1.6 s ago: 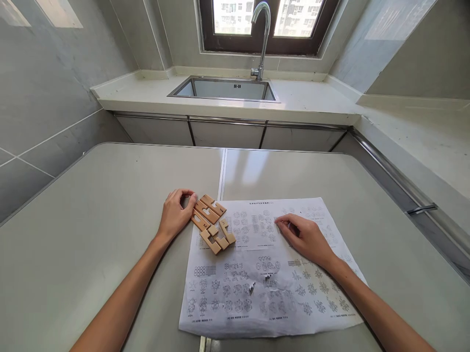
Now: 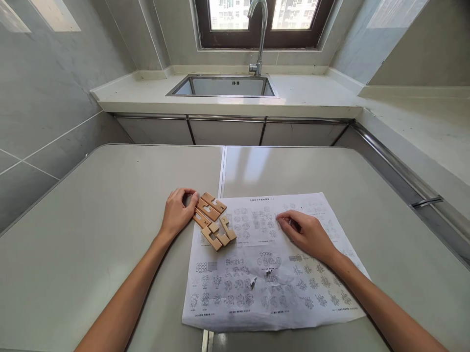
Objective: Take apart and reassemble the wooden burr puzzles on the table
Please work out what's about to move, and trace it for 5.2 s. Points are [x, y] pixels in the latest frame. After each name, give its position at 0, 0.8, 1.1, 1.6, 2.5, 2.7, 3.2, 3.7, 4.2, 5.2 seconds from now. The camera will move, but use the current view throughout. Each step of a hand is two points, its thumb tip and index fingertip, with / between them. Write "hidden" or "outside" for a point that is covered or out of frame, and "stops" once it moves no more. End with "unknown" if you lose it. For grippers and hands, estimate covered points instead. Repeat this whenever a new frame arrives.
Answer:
dark wooden slotted slat marked 2: [201, 219] [201, 219] [201, 219] [201, 219] [196, 215] [196, 216] [192, 215] [218, 207] [297, 257] [277, 216]
dark wooden notched slat marked 1: [208, 210] [208, 210] [208, 210] [208, 210] [203, 207] [202, 206] [198, 206] [222, 196] [304, 251] [292, 220]
dark wooden notched slat marked 3: [214, 202] [214, 202] [214, 202] [214, 202] [209, 200] [206, 197] [201, 197] [226, 187] [311, 244] [297, 229]
left hand: [197, 194]/[197, 195] [197, 194]/[197, 196] [197, 194]/[197, 195] [205, 203]/[207, 195] [198, 213]/[206, 204] [194, 212]/[193, 206] [190, 213]/[191, 207] [217, 205]/[214, 196] [295, 248]/[301, 253] [277, 214]/[269, 220]
right hand: [281, 220]/[277, 224] [281, 220]/[278, 224] [281, 220]/[278, 224] [281, 219]/[278, 224] [282, 218]/[277, 222] [282, 219]/[277, 223] [281, 218]/[278, 223] [283, 213]/[278, 218] [285, 213]/[277, 243] [292, 204]/[288, 224]

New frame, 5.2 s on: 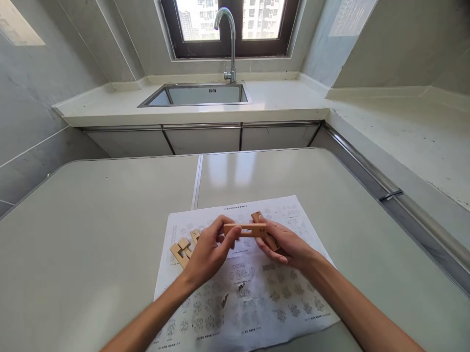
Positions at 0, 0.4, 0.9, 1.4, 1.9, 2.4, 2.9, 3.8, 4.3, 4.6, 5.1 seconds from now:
dark wooden slotted slat marked 2: [245, 230] [234, 216] [222, 212] [235, 221] [231, 219] [227, 216] [228, 214] [244, 224] [244, 226] [243, 226] [239, 222]
dark wooden notched slat marked 1: [264, 231] [261, 225] [251, 235] [249, 236] [244, 232] [242, 227] [242, 229] [239, 225] [237, 227] [237, 226] [238, 230]
dark wooden notched slat marked 3: [269, 241] [264, 241] [267, 253] [265, 258] [267, 258] [268, 259] [267, 263] [265, 264] [262, 269] [263, 270] [266, 273]
left hand: [243, 229]/[238, 235] [232, 222]/[237, 222] [218, 220]/[223, 214] [230, 236]/[237, 218] [226, 234]/[231, 215] [223, 233]/[226, 211] [223, 235]/[226, 211] [235, 244]/[240, 221] [233, 242]/[242, 223] [233, 240]/[239, 221] [226, 238]/[236, 220]
right hand: [259, 216]/[259, 237] [255, 230]/[248, 227] [248, 233]/[244, 235] [247, 234]/[246, 242] [246, 240]/[247, 245] [249, 233]/[248, 250] [249, 234]/[247, 250] [247, 236]/[247, 250] [243, 239]/[245, 255] [243, 241]/[244, 257] [243, 244]/[248, 261]

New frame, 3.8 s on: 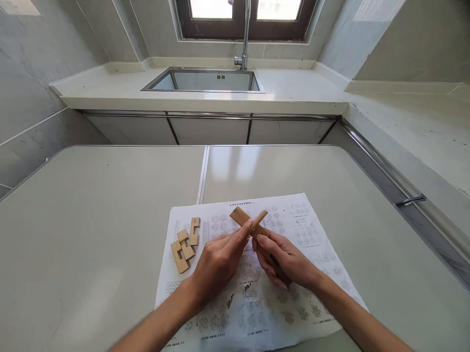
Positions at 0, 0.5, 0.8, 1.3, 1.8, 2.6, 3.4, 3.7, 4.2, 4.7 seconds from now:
dark wooden slotted slat marked 2: [256, 223] [255, 225] [255, 226] [250, 220] [245, 224] [240, 226] [238, 228] [237, 226] [237, 226] [246, 235]
dark wooden notched slat marked 1: [248, 223] [246, 225] [246, 224] [247, 229] [249, 228] [240, 233] [237, 238] [236, 237] [236, 237] [242, 248]
dark wooden notched slat marked 3: [276, 267] [273, 272] [274, 273] [277, 277] [278, 277] [274, 277] [286, 243] [287, 225] [283, 227] [279, 228]
left hand: [243, 243]/[253, 220] [241, 241]/[254, 223] [241, 239]/[252, 221] [233, 236]/[247, 219] [237, 236]/[238, 210] [232, 219]/[246, 229] [229, 218]/[239, 229] [227, 217]/[239, 228] [228, 217]/[237, 231] [237, 224]/[245, 238]
right hand: [257, 236]/[256, 250] [254, 239]/[254, 255] [253, 241]/[253, 257] [253, 244]/[257, 262] [254, 244]/[256, 263] [251, 254]/[254, 268] [285, 210]/[274, 228] [286, 208]/[280, 218] [283, 214]/[271, 223] [281, 224]/[272, 230]

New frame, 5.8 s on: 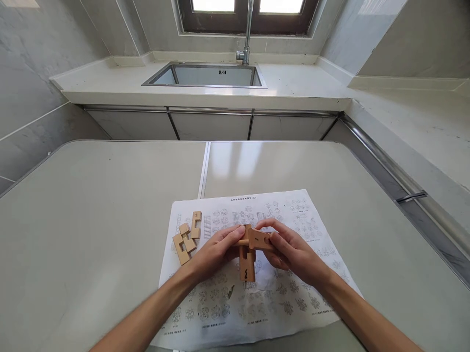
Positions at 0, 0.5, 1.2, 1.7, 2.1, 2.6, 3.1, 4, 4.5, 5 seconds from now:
dark wooden slotted slat marked 2: [244, 242] [252, 240] [248, 261] [252, 247] [287, 195] [303, 194] stops
dark wooden notched slat marked 1: [247, 256] [242, 255] [240, 259] [245, 256] [284, 194] [298, 195] [298, 195] [301, 192] stops
dark wooden notched slat marked 3: [262, 241] [246, 239] [232, 255] [237, 250] [284, 196] [298, 191] [298, 191] [302, 191] stops
pale notched wooden block marked 1: [181, 248] [181, 248] [181, 248] [181, 248] [181, 248] [181, 248] [181, 248] [181, 248] [181, 248] [172, 243]
left hand: [247, 229]/[250, 245] [242, 225]/[246, 240] [243, 231]/[248, 240] [243, 223]/[256, 233] [239, 220]/[250, 223] [242, 223]/[250, 227] [243, 224]/[251, 230] [247, 259]/[252, 268] [204, 254]/[190, 217] [189, 250]/[184, 219]
right hand: [267, 231]/[253, 233] [260, 237]/[252, 235] [251, 251]/[255, 253] [254, 251]/[256, 264] [287, 206]/[292, 217] [299, 200]/[302, 199] [298, 198]/[301, 197] [294, 202]/[291, 204] [277, 215]/[277, 218] [273, 217]/[274, 223]

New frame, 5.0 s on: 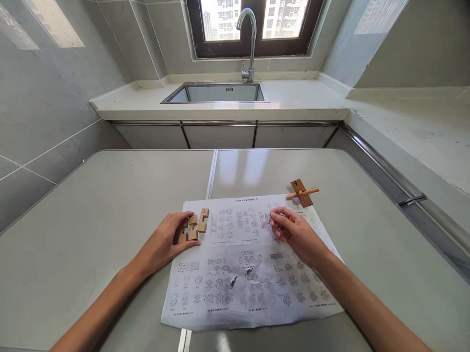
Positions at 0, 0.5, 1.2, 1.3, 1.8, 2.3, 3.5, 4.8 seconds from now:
pale notched wooden block marked 1: [183, 236] [189, 229] [209, 229] [212, 229] [227, 229] [235, 232] [241, 253] [227, 228]
pale notched wooden block marked 2: [192, 228] [197, 225] [244, 235] [244, 235] [243, 233] [243, 233] [243, 233] [245, 238]
pale notched wooden block marked 3: [203, 220] [206, 223] [254, 233] [253, 234] [256, 230] [264, 217] [241, 239] [225, 220]
left hand: [198, 242]/[193, 215] [206, 235]/[208, 209] [254, 247]/[259, 220] [254, 248]/[259, 220] [239, 247]/[234, 216] [245, 252]/[239, 217] [248, 269]/[244, 229] [239, 238]/[226, 213]
right hand: [272, 213]/[273, 220] [269, 214]/[271, 221] [254, 247]/[251, 220] [253, 249]/[250, 219] [254, 246]/[254, 219] [266, 230]/[260, 200] [247, 242]/[249, 237] [245, 247]/[243, 237]

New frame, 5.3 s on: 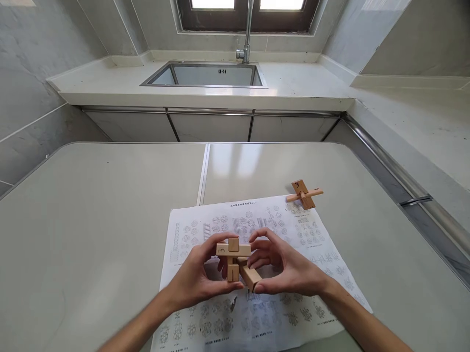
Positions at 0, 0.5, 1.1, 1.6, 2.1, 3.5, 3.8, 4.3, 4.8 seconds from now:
pale notched wooden block marked 1: [233, 260] [243, 299] [248, 324] [254, 314] [243, 267] [289, 208] stops
pale notched wooden block marked 2: [250, 275] [257, 310] [262, 328] [257, 314] [247, 268] [291, 210] stops
pale notched wooden block marked 3: [234, 250] [248, 285] [254, 308] [253, 301] [242, 263] [287, 206] stops
left hand: [244, 288]/[238, 240] [243, 328]/[257, 278] outside/[269, 309] outside/[271, 295] [254, 296]/[250, 245] [243, 262]/[240, 243] [236, 256]/[236, 246] [189, 218]/[186, 233] [182, 219]/[176, 233]
right hand: [255, 300]/[251, 246] outside/[258, 273] outside/[254, 282] [264, 335]/[254, 267] [252, 264]/[259, 278] [295, 205]/[293, 214] [296, 203]/[291, 215] [259, 239]/[265, 248] [255, 244]/[260, 253]

